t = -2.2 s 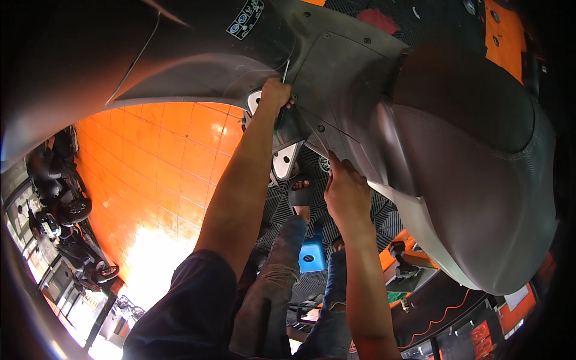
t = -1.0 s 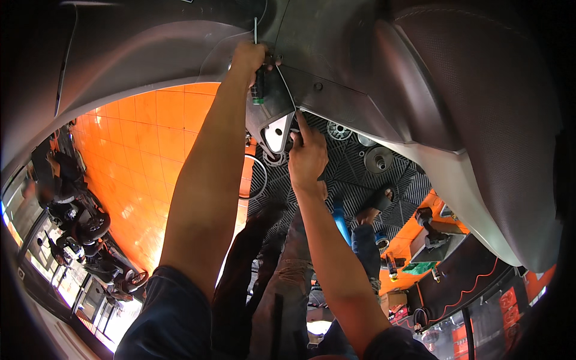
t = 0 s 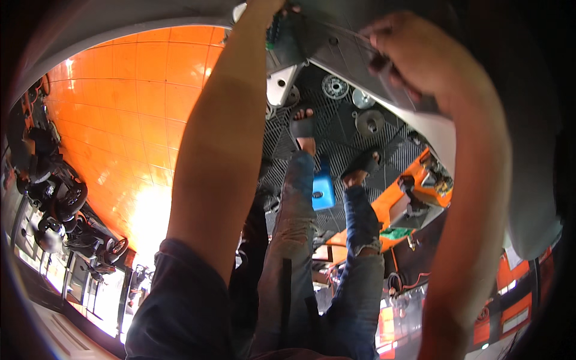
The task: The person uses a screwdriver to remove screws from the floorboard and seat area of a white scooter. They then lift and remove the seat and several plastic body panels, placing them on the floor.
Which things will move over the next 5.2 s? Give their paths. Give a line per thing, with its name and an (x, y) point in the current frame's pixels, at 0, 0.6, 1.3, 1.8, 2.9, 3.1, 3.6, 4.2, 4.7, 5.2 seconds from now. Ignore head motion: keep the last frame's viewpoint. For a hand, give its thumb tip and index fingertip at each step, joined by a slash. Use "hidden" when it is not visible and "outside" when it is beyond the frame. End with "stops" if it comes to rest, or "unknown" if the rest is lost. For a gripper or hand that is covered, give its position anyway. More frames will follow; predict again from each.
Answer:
green and black handled screwdriver: (274, 25) (266, 28) (270, 27) (270, 27) (268, 11) (264, 13) (261, 9) (269, 8) (243, 63) (197, 194)
long thin screwdriver with dark handle: (358, 35) (309, 74) (332, 66) (302, 69) (323, 124) (324, 144) (328, 162) (323, 178) (329, 194) (336, 169)
dark gray plastic cover panel: (337, 11) (337, 11) (337, 11) (337, 11) outside outside outside outside (273, 22) (188, 143)
left hand: outside/(286, 2) outside/(283, 6) outside/(284, 3) outside/(291, 5) outside/(279, 3) outside/(278, 1) outside outside (242, 27)/(232, 24) (180, 178)/(182, 177)
right hand: (379, 63)/(375, 59) (311, 118)/(317, 97) (346, 101)/(344, 83) (302, 101)/(311, 85) (332, 167)/(340, 147) (336, 187)/(341, 170) (340, 195)/(342, 180) (334, 204)/(336, 192) (334, 211)/(336, 200) (346, 200)/(347, 192)

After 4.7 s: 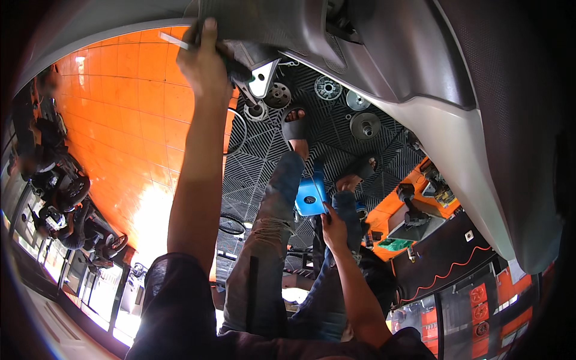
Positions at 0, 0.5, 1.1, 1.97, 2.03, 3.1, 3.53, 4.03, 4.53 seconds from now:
green and black handled screwdriver: (214, 58) (183, 190) (190, 138) (255, 175) (248, 179) (314, 72) outside outside outside
long thin screwdriver with dark handle: (320, 198) (329, 172) (335, 166) (359, 152) (361, 148) hidden hidden (308, 127) (308, 127)
dark gray plastic cover panel: (248, 18) (175, 140) (187, 79) stops
left hand: (210, 22)/(206, 22) (167, 173)/(169, 172) (188, 119)/(187, 118) (260, 163)/(261, 157) (261, 170)/(263, 164) (297, 60)/(357, 63) (355, 8)/(354, 4) (358, 13)/(357, 17) (360, 13)/(359, 15)
right hand: (322, 215)/(326, 204) (336, 204)/(338, 195) (339, 188)/(340, 177) (362, 172)/(369, 165) (360, 173)/(367, 166) (287, 66)/(312, 13) outside outside outside

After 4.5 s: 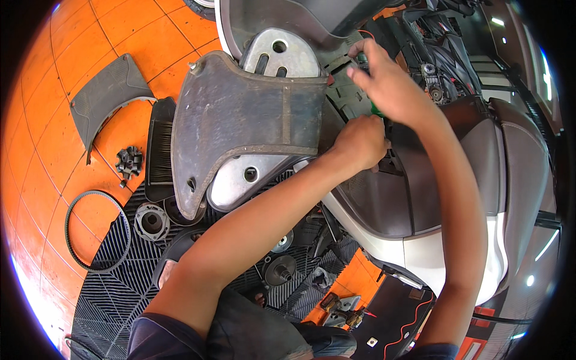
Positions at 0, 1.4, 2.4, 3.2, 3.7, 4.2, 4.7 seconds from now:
green and black handled screwdriver: (377, 109) (375, 108) (373, 104) (368, 102) (370, 102) (368, 101) (373, 100)
left hand: (386, 143)/(376, 144) (377, 118)/(362, 94) (377, 115)/(353, 85) (376, 112)/(352, 82) (377, 112)/(357, 82) (378, 111)/(357, 90) (379, 110)/(367, 95)
right hand: (351, 64)/(356, 50) (354, 49)/(352, 49) (343, 59)/(339, 58) (343, 60)/(344, 54) (343, 57)/(339, 55) (345, 54)/(344, 50) (351, 44)/(345, 47)

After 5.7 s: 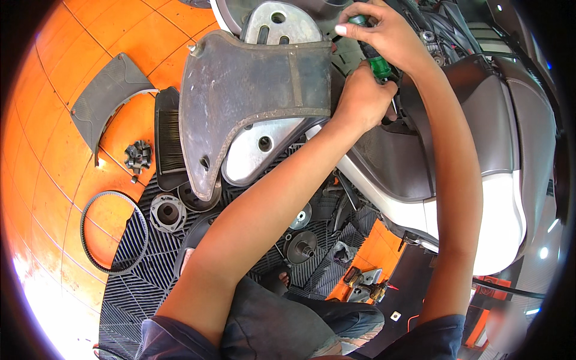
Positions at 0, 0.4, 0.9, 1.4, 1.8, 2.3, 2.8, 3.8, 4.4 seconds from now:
green and black handled screwdriver: (380, 67) (388, 66) (429, 82) (406, 292) (410, 289) (407, 288) (440, 119) (396, 87) (391, 94)
left hand: (393, 87)/(379, 73) (393, 104)/(385, 97) (388, 114)/(383, 111) (390, 106)/(382, 105) (389, 101)/(383, 104) (389, 101)/(382, 105) (386, 105)/(381, 109) (396, 100)/(388, 109) (398, 91)/(390, 109)
right hand: (355, 20)/(348, 21) (361, 20)/(356, 18) (439, 43)/(438, 30) (436, 289)/(439, 283) (436, 286)/(441, 277) (430, 280)/(434, 273) (474, 107)/(484, 76) (362, 38)/(359, 7) (352, 20)/(349, 9)

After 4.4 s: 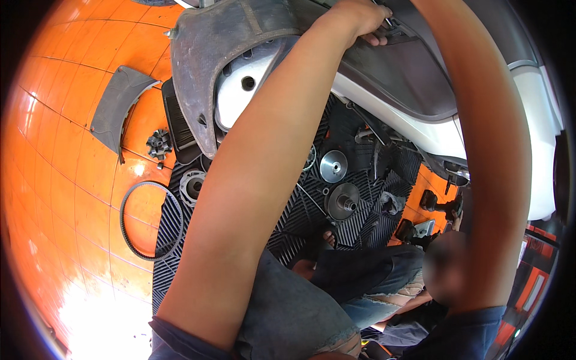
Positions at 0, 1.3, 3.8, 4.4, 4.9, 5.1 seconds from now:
green and black handled screwdriver: (380, 11) (394, 22) hidden outside outside outside
left hand: (389, 9)/(389, 30) (394, 14)/(392, 36) (375, 13)/(362, 22) (354, 16)/(348, 16) (354, 7)/(345, 7) (359, 5)/(349, 7)

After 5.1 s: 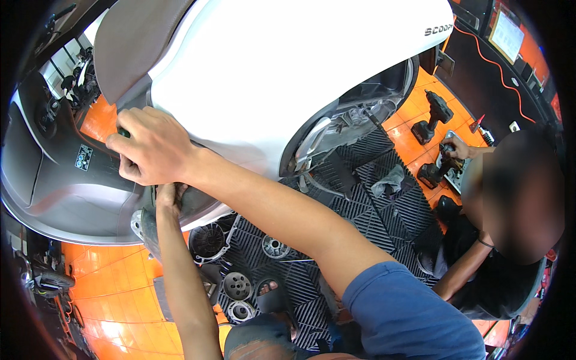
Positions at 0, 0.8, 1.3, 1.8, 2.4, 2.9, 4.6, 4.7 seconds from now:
green and black handled screwdriver: (123, 131) (142, 127) (149, 150) (146, 153) (137, 177) (116, 149) (165, 124) (165, 124)
left hand: (175, 163)/(179, 164) (181, 161)/(184, 161) (189, 163)/(193, 162) (175, 158)/(188, 164) (134, 153)/(131, 153) (160, 126)/(167, 126) (183, 104)/(188, 113) (183, 105)/(188, 113)
right hand: (127, 157)/(119, 146) (134, 153)/(119, 142) (139, 140)/(120, 136) (137, 142)/(119, 136) (134, 167)/(125, 155) (91, 130)/(87, 117) (148, 143)/(139, 141) (148, 144)/(139, 142)

